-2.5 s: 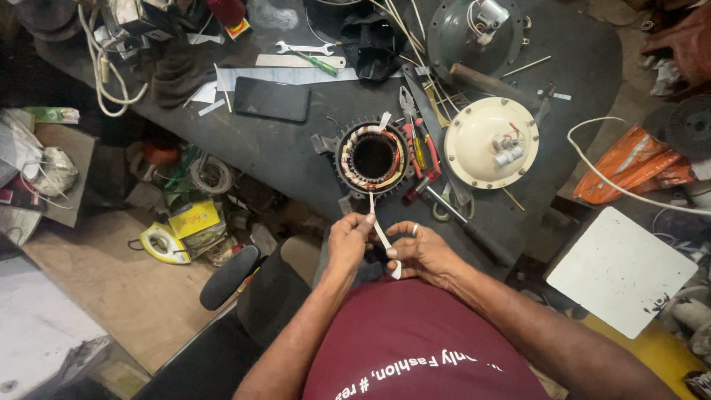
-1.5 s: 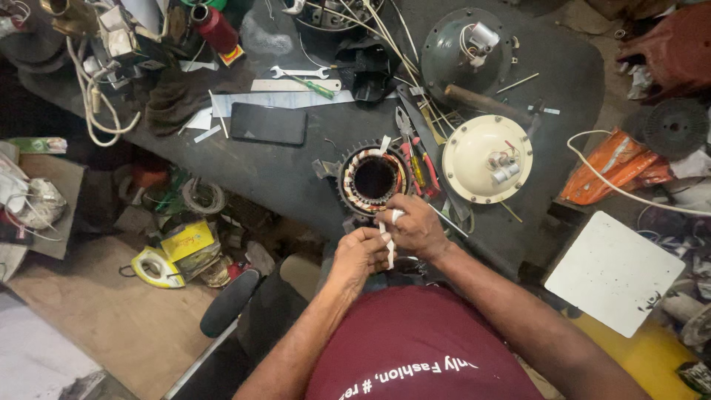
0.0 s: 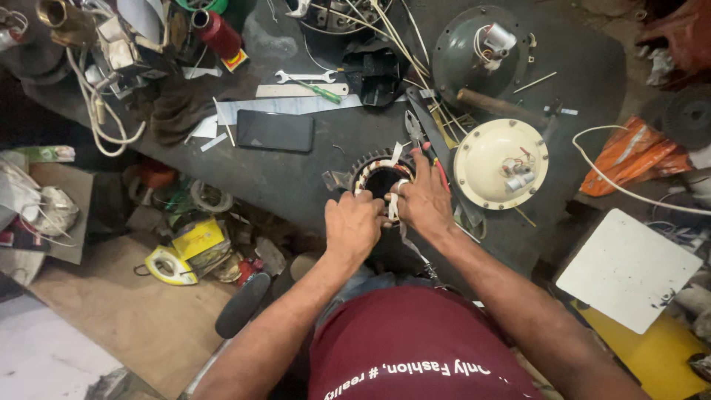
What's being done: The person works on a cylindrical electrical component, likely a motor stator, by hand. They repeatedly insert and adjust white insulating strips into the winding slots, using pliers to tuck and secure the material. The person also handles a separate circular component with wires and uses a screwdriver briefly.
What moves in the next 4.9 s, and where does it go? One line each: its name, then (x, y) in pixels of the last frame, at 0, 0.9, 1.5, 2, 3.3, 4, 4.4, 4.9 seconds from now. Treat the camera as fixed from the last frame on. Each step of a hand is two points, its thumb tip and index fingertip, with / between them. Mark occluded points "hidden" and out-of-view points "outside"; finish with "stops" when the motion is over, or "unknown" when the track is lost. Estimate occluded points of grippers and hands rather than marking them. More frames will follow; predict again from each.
white cloth binding tape: (394, 211) (444, 253) (517, 336) (447, 269) (425, 261) (444, 272) (450, 259) (471, 252)
motor stator in finned housing: (383, 186) (388, 181) (389, 186) (394, 185) (394, 196) (414, 212) (415, 200) (417, 201)
left hand: (385, 218)/(380, 209) (386, 207)/(392, 207) (391, 215)/(399, 213) (392, 212)/(397, 211) (399, 228)/(404, 226) (432, 245)/(431, 216) (453, 200)/(450, 201) (460, 196)/(458, 201)
right hand: (387, 200)/(392, 190) (440, 242)/(434, 240) (593, 396)/(602, 399) (478, 271)/(493, 251) (444, 225)/(442, 205) (441, 212)/(441, 210) (480, 232)/(470, 211) (492, 221)/(487, 217)

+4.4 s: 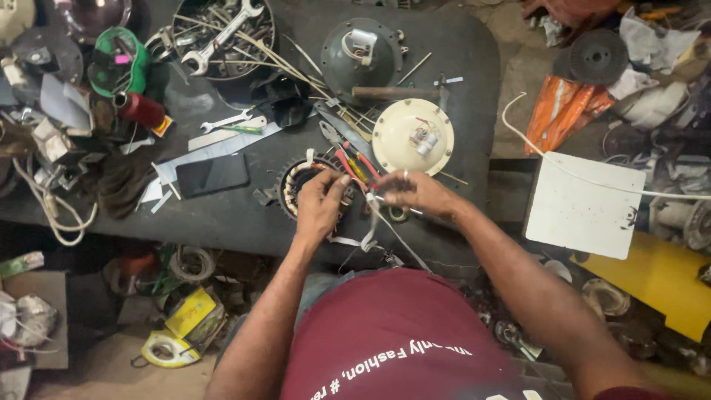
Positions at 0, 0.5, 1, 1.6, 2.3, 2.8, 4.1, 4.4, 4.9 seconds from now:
white cloth binding tape: (369, 233) (390, 222) (394, 188) (420, 219) (414, 222) (419, 211) (400, 205) (393, 212) (394, 205)
left hand: (347, 180)/(350, 182) (353, 175)/(357, 180) (347, 167)/(356, 171) (401, 225)/(394, 179) (415, 195)/(423, 198) (420, 203)/(418, 204) (406, 179)/(409, 164) (400, 180)/(407, 171) (384, 163)/(388, 156)
right hand: (386, 201)/(378, 187) (404, 191)/(400, 189) (432, 171)/(427, 168) (469, 215)/(466, 220) (475, 179)/(466, 184) (433, 215)/(434, 192) (586, 210)/(564, 218) (568, 195)/(554, 198) (408, 246)/(408, 228)

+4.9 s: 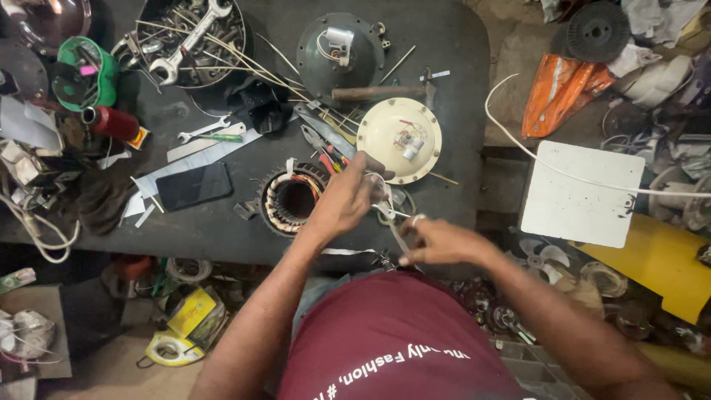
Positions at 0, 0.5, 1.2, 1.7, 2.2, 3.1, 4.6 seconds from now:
white cloth binding tape: (387, 217) (379, 228) (401, 225) (378, 219) (376, 221) (353, 231) (358, 266)
left hand: (373, 177)/(378, 167) (365, 189)/(374, 181) (394, 202)/(401, 191) (374, 192)/(384, 187) (375, 187)/(384, 179) (329, 198)/(332, 191) (311, 261)/(313, 244)
right hand: (404, 256)/(404, 235) (448, 186)/(440, 200) (412, 251)/(406, 259) (564, 209)/(578, 191) (593, 188)/(622, 176) (428, 210)/(418, 180) (364, 220)/(366, 220)

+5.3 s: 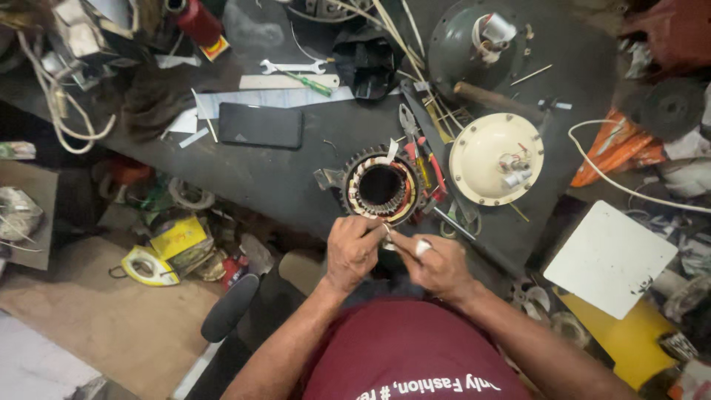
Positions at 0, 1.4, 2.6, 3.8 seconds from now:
white cloth binding tape: (389, 239) (400, 234) (414, 250) (412, 266)
motor stator in finned housing: (379, 186) (390, 200) (390, 196) (389, 194)
left hand: (380, 238)/(386, 230) (388, 257)/(396, 240) (388, 259)/(395, 239) (376, 254)/(381, 247)
right hand: (401, 249)/(396, 236) (410, 224)/(405, 212) (400, 223)/(392, 212) (401, 207)/(401, 203)

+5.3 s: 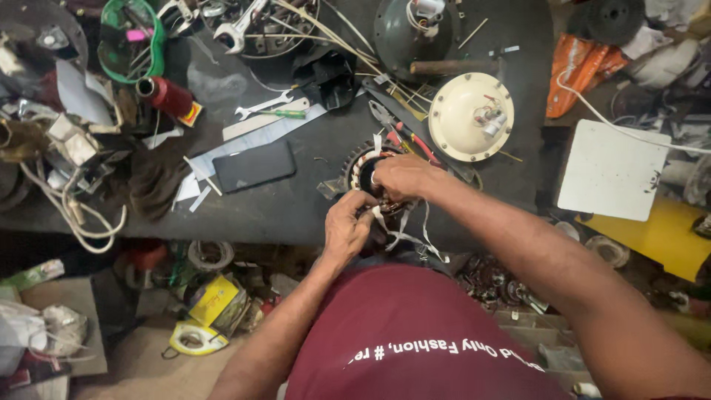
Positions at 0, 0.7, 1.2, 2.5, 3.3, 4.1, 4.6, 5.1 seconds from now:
white cloth binding tape: (402, 233) (393, 207) (417, 213) (530, 292) (449, 224) (438, 213) (426, 214) (430, 211)
motor stator in finned housing: (378, 178) (381, 178) (382, 181) (379, 179) (388, 183) (378, 193) (383, 182) (385, 180)
left hand: (369, 212)/(373, 201) (380, 204)/(389, 196) (383, 202)/(394, 193) (390, 189)/(386, 191) (394, 197)/(390, 193) (394, 228)/(381, 209) (397, 220)/(390, 203) (416, 220)/(351, 205)
right hand: (394, 192)/(384, 189) (387, 219)/(399, 211) (437, 195)/(445, 198) (496, 259)/(503, 241) (396, 197)/(377, 168) (449, 212)/(458, 223) (433, 217)/(434, 212) (446, 213)/(449, 224)

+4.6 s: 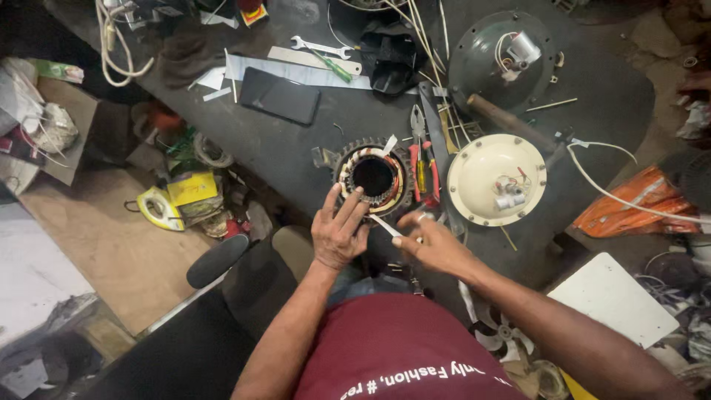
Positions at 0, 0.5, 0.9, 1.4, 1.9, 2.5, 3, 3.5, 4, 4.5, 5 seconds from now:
white cloth binding tape: (391, 230) (397, 230) (382, 238) (373, 238) (391, 268) (387, 264) (381, 262) (379, 258) (390, 251) (396, 254) (396, 256)
red-headed mallet with metal shaft: (439, 231) (439, 231) (439, 231) (439, 231) (435, 231) (376, 230) (385, 216) (390, 199) (381, 188) (389, 199) (384, 204)
left hand: (365, 219)/(367, 199) (380, 229)/(330, 178) (353, 220)/(334, 163) (345, 221)/(341, 215) (348, 222)/(357, 225) (348, 220)/(354, 221) (349, 226)/(354, 227) (351, 226)/(353, 227) (350, 227)/(354, 230) (350, 227)/(355, 228) (350, 224)/(356, 224)
right hand: (395, 236)/(400, 233) (409, 240)/(406, 252) (393, 253)/(392, 263) (381, 257)/(380, 269) (435, 240)/(438, 218) (391, 244)/(356, 207) (390, 220)/(381, 189) (393, 213)/(383, 185) (391, 199)/(378, 170) (401, 211)/(388, 185) (396, 215)/(385, 185)

